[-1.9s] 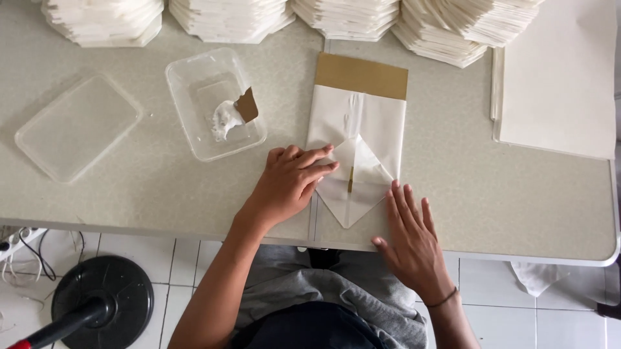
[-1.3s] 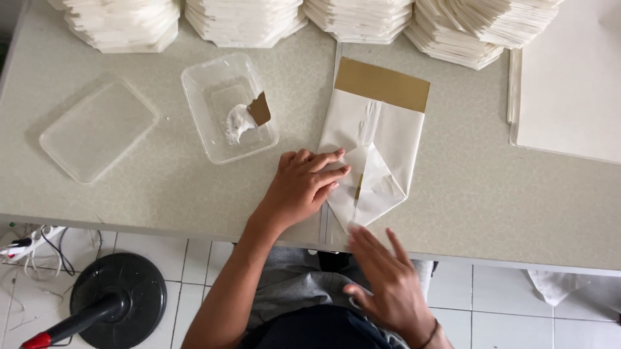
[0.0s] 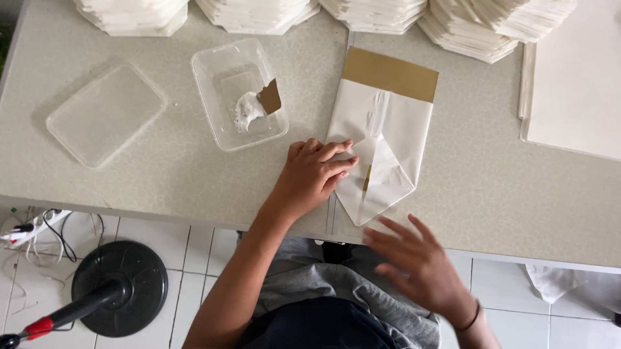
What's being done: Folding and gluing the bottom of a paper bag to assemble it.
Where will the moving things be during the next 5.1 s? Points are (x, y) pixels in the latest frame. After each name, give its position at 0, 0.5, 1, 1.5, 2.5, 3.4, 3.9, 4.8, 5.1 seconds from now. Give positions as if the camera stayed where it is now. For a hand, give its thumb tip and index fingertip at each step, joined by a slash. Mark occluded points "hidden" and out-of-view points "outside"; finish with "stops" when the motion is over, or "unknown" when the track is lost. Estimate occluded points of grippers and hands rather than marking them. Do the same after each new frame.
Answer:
left hand: (341, 172)/(356, 162) (350, 167)/(354, 148) (363, 161)/(365, 150) (362, 155)/(362, 152) (351, 163)/(356, 164) (343, 169)/(355, 176) (343, 177)/(356, 180) (343, 171)/(365, 165) (343, 173)/(361, 172)
right hand: (374, 271)/(364, 242) (382, 176)/(396, 150) (381, 162)/(383, 151) (382, 163)/(383, 153) (388, 177)/(384, 173) (373, 206)/(365, 188) (368, 212)/(365, 179) (376, 191)/(379, 172) (378, 190)/(373, 177)

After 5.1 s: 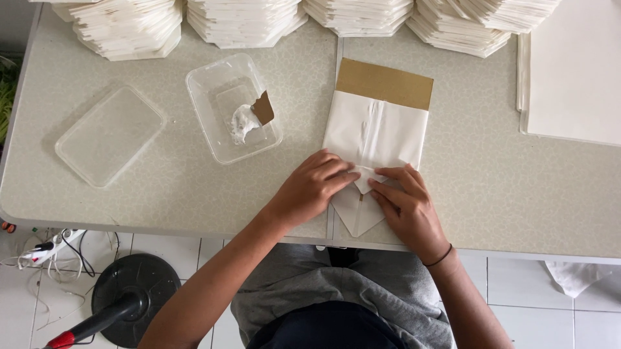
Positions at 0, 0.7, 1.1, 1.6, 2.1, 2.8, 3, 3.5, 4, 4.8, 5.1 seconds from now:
brown cardboard template: (385, 84) (385, 84) (385, 84) (377, 80) (370, 80) stops
left hand: (340, 178)/(357, 176) (334, 175)/(350, 153) (333, 177)/(342, 158) (340, 191)/(355, 178) (343, 202)/(356, 181) (344, 223)/(349, 207) (346, 219)/(348, 205) (347, 232)/(348, 206) stops
right hand: (375, 193)/(369, 180) (386, 193)/(376, 176) (399, 197)/(393, 180) (402, 190)/(392, 174) (367, 232)/(369, 189) (380, 232)/(363, 202) (380, 225)/(363, 198) (369, 228)/(381, 200) (379, 218)/(371, 203) (382, 221)/(373, 213) (393, 208)/(374, 209)

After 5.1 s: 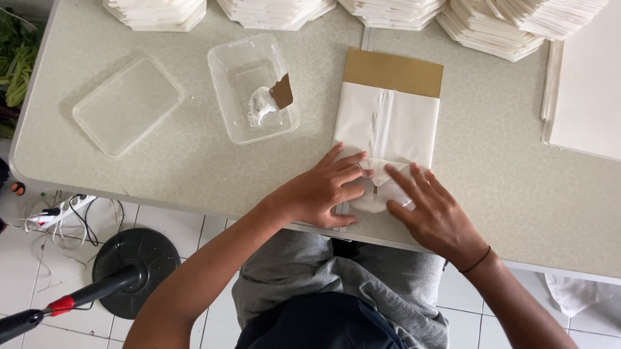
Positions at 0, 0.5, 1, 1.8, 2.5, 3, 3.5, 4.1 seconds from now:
left hand: (356, 222)/(357, 199) (360, 200)/(362, 198) (363, 201)/(359, 197) (354, 208)/(360, 204) (355, 208)/(363, 204) (353, 210)/(365, 205) (352, 206)/(364, 204) (370, 193)/(363, 191)
right hand: (402, 205)/(383, 204) (383, 212)/(392, 202) (387, 203)/(395, 202) (392, 210)/(379, 205) (390, 212)/(372, 197) (391, 217)/(379, 203) (394, 210)/(394, 209) (391, 194)/(397, 200)

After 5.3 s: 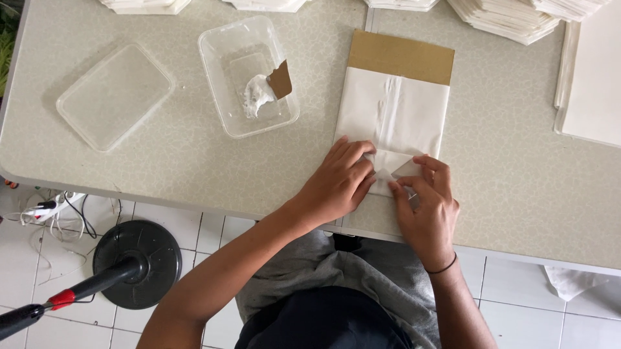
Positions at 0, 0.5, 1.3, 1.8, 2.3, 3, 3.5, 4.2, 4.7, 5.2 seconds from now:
left hand: (372, 178)/(365, 179) (366, 182)/(371, 180) (370, 176)/(378, 171) (371, 175)/(374, 169) (370, 176)/(373, 171) (371, 185)/(375, 170) (360, 180)/(377, 170) (359, 182)/(374, 157) (358, 188)/(372, 176) (356, 208)/(371, 177)
right hand: (392, 181)/(398, 189) (391, 176)/(398, 184) (386, 164)/(418, 143) (377, 183)/(427, 136) (375, 196)/(419, 139) (399, 194)/(416, 137) (404, 188)/(411, 144) (389, 168)/(390, 162) (377, 185)/(383, 174) (362, 207)/(372, 173)

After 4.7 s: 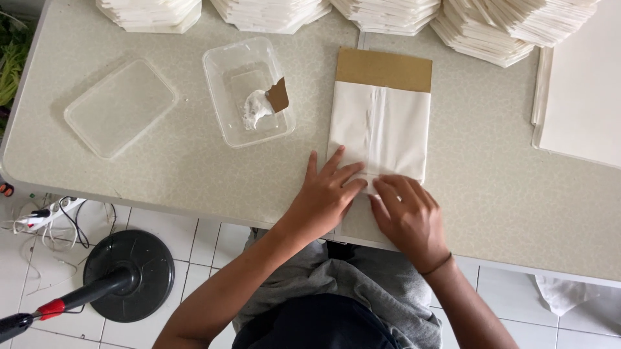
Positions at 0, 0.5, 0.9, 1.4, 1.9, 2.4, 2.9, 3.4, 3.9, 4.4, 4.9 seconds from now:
left hand: (350, 197)/(364, 186) (348, 216)/(362, 186) (360, 209)/(363, 165) (353, 209)/(343, 163) (368, 217)/(351, 167) (368, 176)/(350, 165) (375, 123)/(361, 85) (375, 123)/(356, 89) (367, 143)/(343, 107) (359, 142)/(344, 108) (350, 147)/(340, 111)
right hand: (368, 194)/(373, 184) (353, 215)/(363, 183) (362, 216)/(362, 178) (382, 213)/(401, 179) (376, 217)/(383, 181) (376, 188)/(392, 160) (379, 125)/(412, 91) (394, 119)/(416, 90) (397, 121)/(422, 102) (403, 147)/(426, 122) (416, 167)/(434, 138)

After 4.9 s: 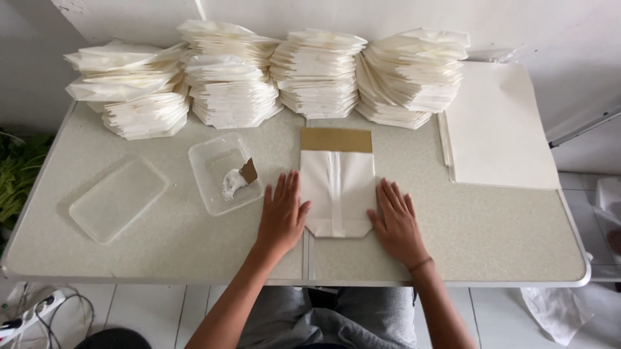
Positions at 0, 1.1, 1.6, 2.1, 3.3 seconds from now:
white paper bag: (338, 193) (360, 198) (360, 200) (360, 207) (391, 245)
brown cardboard template: (336, 141) (334, 147) (335, 155) (335, 159) (343, 180)
left hand: (310, 201)/(299, 176) (308, 166)/(308, 149) (311, 153)/(308, 145) (313, 154)/(308, 152) (314, 153)/(307, 145)
right hand: (367, 210)/(376, 186) (408, 218)/(418, 209) (388, 228)/(413, 208) (385, 242)/(412, 215) (427, 286)/(447, 255)

